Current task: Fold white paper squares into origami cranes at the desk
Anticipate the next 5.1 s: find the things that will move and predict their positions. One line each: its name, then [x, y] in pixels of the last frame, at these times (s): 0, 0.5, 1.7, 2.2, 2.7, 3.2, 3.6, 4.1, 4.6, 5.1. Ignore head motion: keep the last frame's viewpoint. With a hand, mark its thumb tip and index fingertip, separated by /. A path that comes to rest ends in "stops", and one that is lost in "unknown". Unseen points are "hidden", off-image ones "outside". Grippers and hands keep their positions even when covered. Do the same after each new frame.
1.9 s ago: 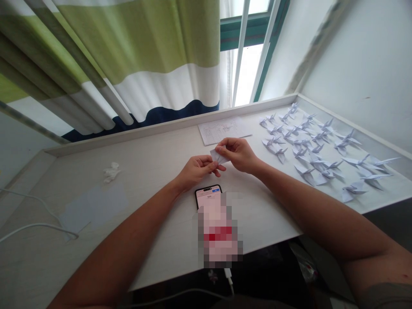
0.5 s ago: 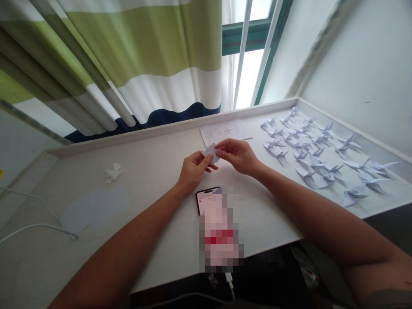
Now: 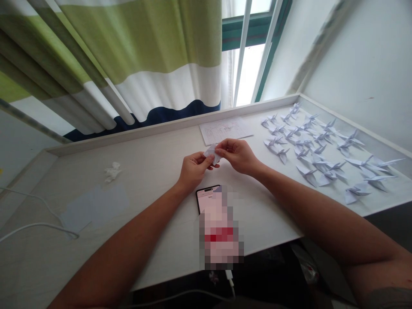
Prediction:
left hand: [218, 154]/[216, 160] [219, 154]/[216, 158] [218, 153]/[214, 158] [221, 155]/[223, 165] stops
right hand: [213, 151]/[216, 152] [213, 149]/[216, 150] [211, 150]/[215, 157] [212, 149]/[218, 158] [214, 146]/[219, 155] [212, 149]/[220, 157] [213, 148]/[219, 158] [212, 152]/[220, 162] [225, 134]/[219, 156] [213, 150]/[220, 161]

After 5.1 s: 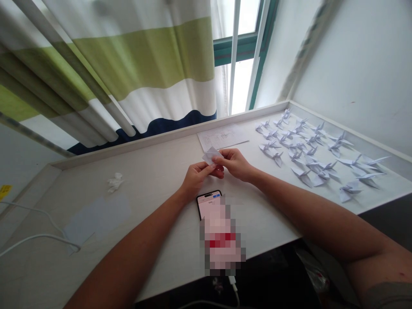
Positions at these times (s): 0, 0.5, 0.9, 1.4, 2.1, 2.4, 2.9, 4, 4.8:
small partly folded white origami paper: [212, 156] [213, 156] [212, 157] [211, 158] [215, 164] [216, 161] [215, 161] [216, 162] [218, 166]
left hand: [217, 162]/[220, 170] [218, 162]/[220, 169] [216, 164]/[208, 157] [208, 158]/[209, 157] [213, 160]/[211, 161] [215, 161]/[211, 160] [215, 161]/[212, 159] [217, 162]/[212, 162] [217, 166]/[220, 174]
right hand: [210, 157]/[218, 166] [211, 157]/[219, 166] [212, 153]/[223, 165] [213, 151]/[215, 155] [215, 159]/[212, 161] [216, 153]/[211, 152] [212, 158]/[215, 154] [212, 162]/[210, 157] [211, 159]/[213, 162]

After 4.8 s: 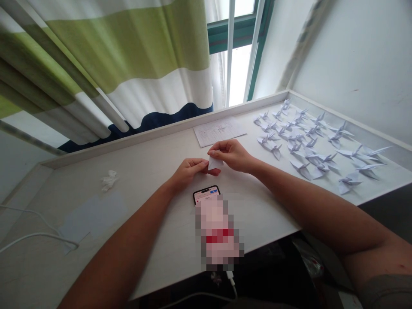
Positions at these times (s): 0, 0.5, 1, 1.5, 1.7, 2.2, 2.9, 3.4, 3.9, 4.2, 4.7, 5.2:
small partly folded white origami paper: [214, 161] [214, 161] [214, 159] [213, 156] [213, 156] [213, 156] [204, 156] [203, 157] [206, 156] stops
left hand: [212, 162]/[216, 169] [215, 168]/[216, 173] [215, 166]/[216, 168] [216, 165]/[216, 165] [216, 166]/[216, 167] [217, 162]/[216, 167] [206, 152]/[206, 159] [206, 153]/[206, 161] [210, 157]/[207, 158] [212, 158]/[208, 160] [210, 160]/[207, 155] [214, 163]/[209, 163]
right hand: [207, 154]/[209, 157] [207, 155]/[208, 157] [209, 143]/[211, 159] [205, 161]/[209, 161] [206, 161]/[208, 161] [206, 155]/[210, 161] [209, 155]/[205, 151] [206, 161]/[206, 162] [207, 164]/[206, 162] [208, 163]/[208, 164] stops

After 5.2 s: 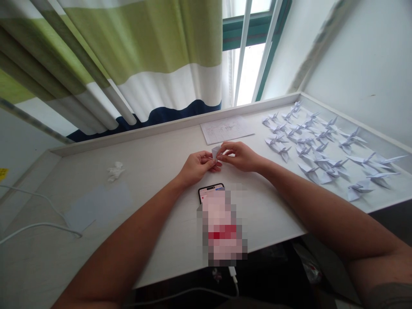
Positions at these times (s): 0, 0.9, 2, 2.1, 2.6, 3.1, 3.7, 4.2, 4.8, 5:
left hand: [223, 160]/[216, 160] [224, 158]/[218, 161] [222, 155]/[217, 163] [222, 156]/[218, 163] [222, 156]/[219, 163] [222, 153]/[219, 163] [220, 152]/[221, 159] [220, 153]/[220, 164] [216, 150]/[216, 157] [214, 148]/[215, 157]
right hand: [217, 158]/[218, 160] [215, 155]/[222, 146] [215, 154]/[220, 148] [215, 154]/[219, 148] [217, 155]/[219, 148] [216, 145]/[217, 160] [215, 153]/[214, 152] [214, 149]/[213, 155] [216, 148]/[218, 155] [213, 149]/[218, 157]

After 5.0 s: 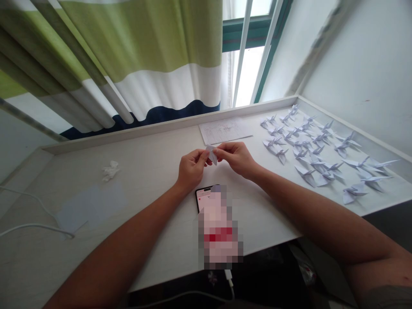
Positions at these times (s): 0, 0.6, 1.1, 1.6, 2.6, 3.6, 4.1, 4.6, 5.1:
left hand: [212, 149]/[212, 158] [210, 148]/[209, 160] [210, 148]/[208, 161] [212, 149]/[209, 162] [223, 160]/[220, 177] [208, 147]/[214, 164] [215, 153]/[210, 162] [215, 152]/[216, 159] [214, 151]/[210, 156]
right hand: [211, 150]/[216, 158] [208, 151]/[215, 161] [207, 152]/[213, 161] [207, 154]/[214, 164] [210, 154]/[221, 164] [215, 145]/[219, 162] [211, 154]/[212, 145] [214, 148]/[217, 152] [213, 157]/[211, 159]

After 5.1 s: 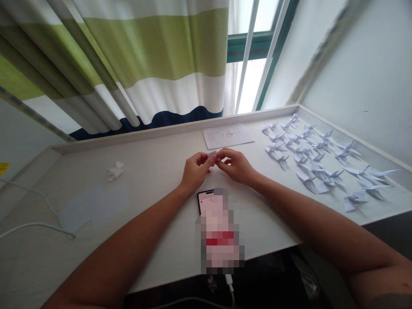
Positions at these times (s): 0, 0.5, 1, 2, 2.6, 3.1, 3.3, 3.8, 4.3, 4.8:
left hand: [217, 155]/[213, 160] [216, 162]/[214, 159] [216, 159]/[215, 156] [215, 158]/[210, 154] [216, 154]/[213, 156] [219, 158]/[214, 155] [218, 157]/[214, 157] [217, 157]/[213, 158] [219, 161]/[214, 158] [218, 164]/[212, 156]
right hand: [216, 160]/[214, 162] [215, 159]/[218, 156] [213, 159]/[218, 159] [213, 159]/[217, 152] [214, 158]/[217, 153] [215, 155]/[216, 154] [214, 156]/[215, 155] [213, 156]/[216, 158] [214, 155]/[218, 159] [216, 158]/[211, 160]

